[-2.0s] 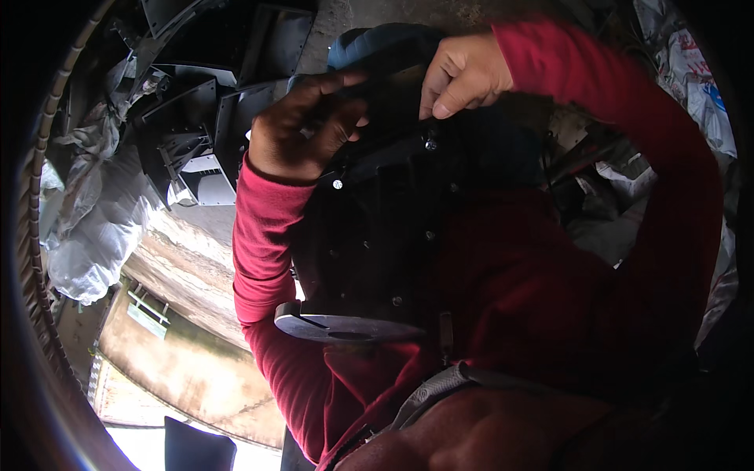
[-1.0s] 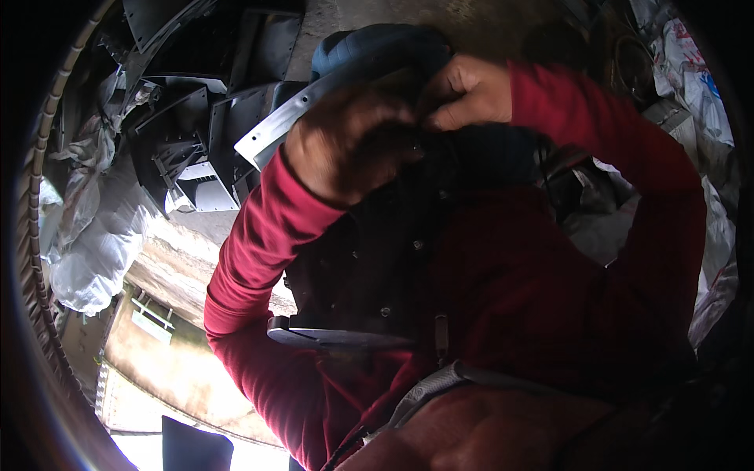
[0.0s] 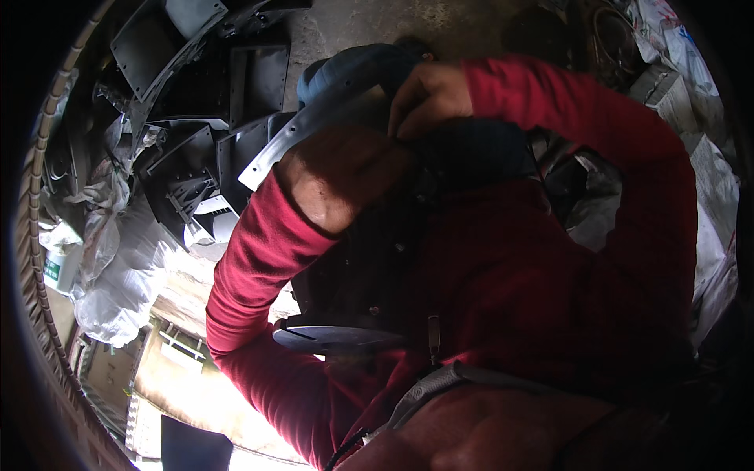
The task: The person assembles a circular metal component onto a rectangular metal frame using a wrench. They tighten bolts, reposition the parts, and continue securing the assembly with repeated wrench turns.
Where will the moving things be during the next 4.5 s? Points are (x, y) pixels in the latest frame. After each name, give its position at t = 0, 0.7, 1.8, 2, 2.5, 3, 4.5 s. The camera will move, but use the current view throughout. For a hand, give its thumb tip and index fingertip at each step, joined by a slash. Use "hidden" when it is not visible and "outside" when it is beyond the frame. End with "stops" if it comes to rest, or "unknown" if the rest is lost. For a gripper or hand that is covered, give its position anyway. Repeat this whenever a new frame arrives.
left hand: (379, 179)/(397, 161) (379, 170)/(403, 153) (379, 177)/(402, 155) (379, 172)/(395, 150) (384, 175)/(410, 155) (384, 165)/(401, 145) (386, 169)/(401, 155)

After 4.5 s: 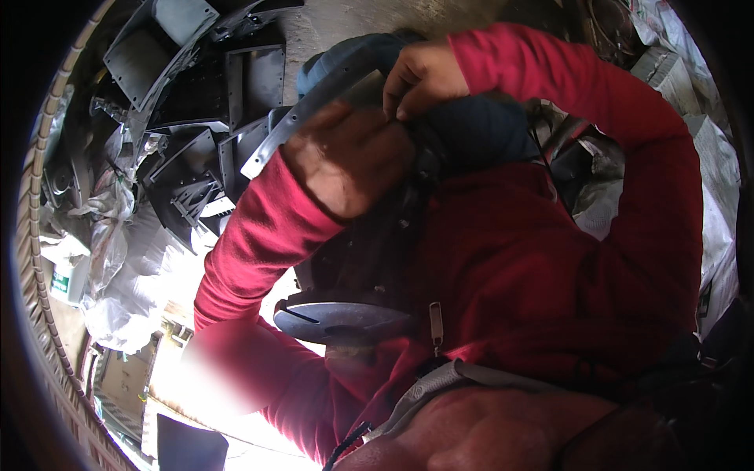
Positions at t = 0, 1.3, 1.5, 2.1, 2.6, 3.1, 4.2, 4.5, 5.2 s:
black metal frame assembly with round disc: (356, 218) (357, 212) (358, 216) (355, 213) (362, 212) (366, 206) (453, 120) (416, 164) (334, 212)
black cordless impact wrench: hidden hidden hidden hidden hidden hidden (406, 178) (382, 198) (193, 318)
left hand: (385, 162)/(399, 147) (376, 155)/(396, 134) (386, 160)/(402, 145) (385, 156)/(396, 141) (390, 148)/(396, 139) (399, 144)/(410, 127) (374, 174)/(376, 178) (359, 177)/(359, 178) (210, 319)/(189, 283)
right hand: (402, 123)/(390, 126) (403, 119)/(394, 121) (403, 119)/(391, 121) (403, 117)/(394, 120) (404, 108)/(398, 113) (414, 101)/(406, 108) (477, 60)/(479, 50) (448, 97)/(441, 80) (386, 119)/(382, 123)

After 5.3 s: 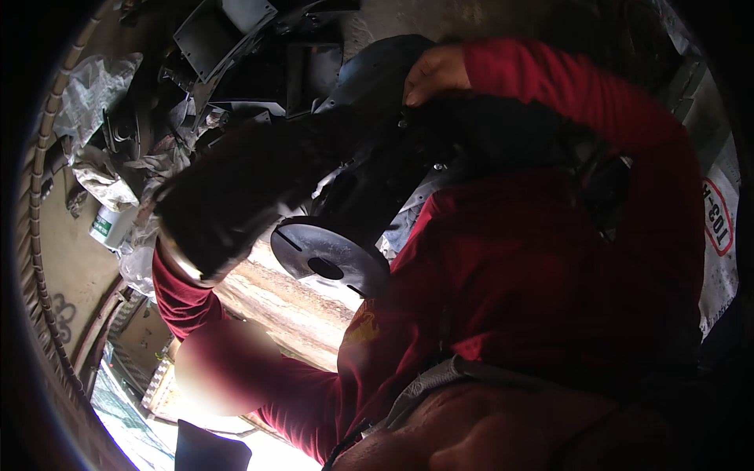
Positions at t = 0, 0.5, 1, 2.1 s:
black metal frame assembly with round disc: (365, 177) (368, 153) stops
black cordless impact wrench: (242, 188) (322, 176) (360, 165) (432, 164)
left hand: (251, 229)/(250, 186) (299, 219)/(322, 153) (308, 230)/(331, 129) (352, 238)/(393, 114)

